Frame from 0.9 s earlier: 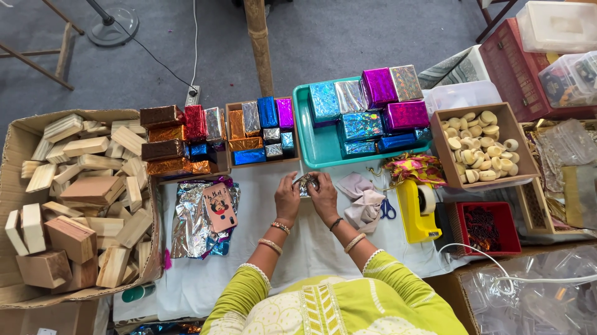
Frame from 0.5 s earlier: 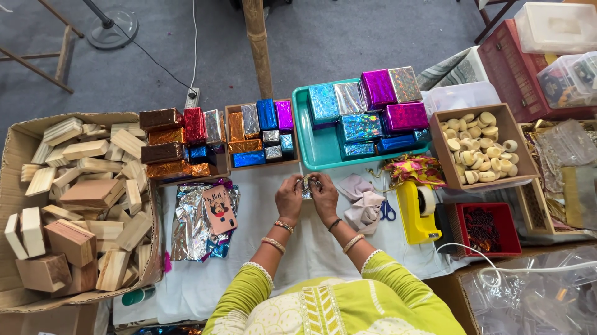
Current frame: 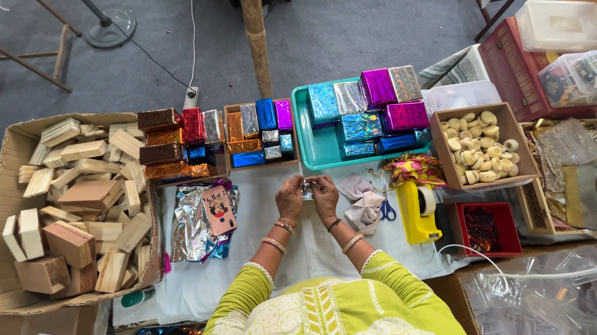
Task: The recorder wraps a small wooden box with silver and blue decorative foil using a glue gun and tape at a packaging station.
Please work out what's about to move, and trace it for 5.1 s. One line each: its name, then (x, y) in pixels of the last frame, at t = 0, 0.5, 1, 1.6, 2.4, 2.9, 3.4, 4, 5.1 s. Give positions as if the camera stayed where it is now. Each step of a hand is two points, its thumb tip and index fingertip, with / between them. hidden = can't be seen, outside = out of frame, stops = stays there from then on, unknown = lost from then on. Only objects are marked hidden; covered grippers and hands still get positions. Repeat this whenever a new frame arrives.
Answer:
left hand: (299, 183)/(302, 179) (302, 185)/(300, 181) (301, 185)/(304, 176) (300, 182)/(302, 177) (302, 181)/(302, 178) (302, 182)/(301, 179) (304, 185)/(303, 181) (302, 194)/(301, 192) (302, 202)/(303, 192)
right hand: (311, 182)/(308, 179) (308, 185)/(310, 174) (312, 181)/(309, 176) (311, 183)/(310, 174) (309, 178)/(309, 176) (310, 181)/(308, 178) (308, 183)/(309, 174) (310, 192)/(310, 189) (313, 200)/(309, 189)

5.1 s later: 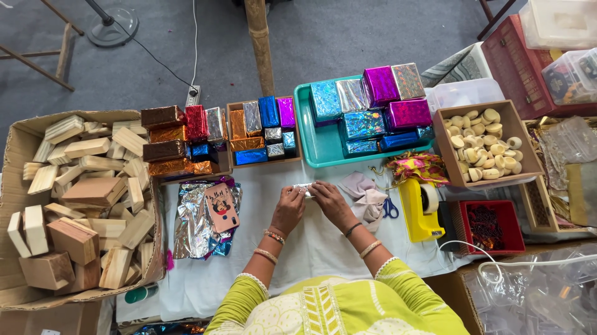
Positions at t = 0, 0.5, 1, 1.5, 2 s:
right hand: (313, 198)/(310, 187) (316, 197)/(310, 187) (315, 196)/(314, 189) (414, 229)/(418, 223) (440, 222)/(440, 220)

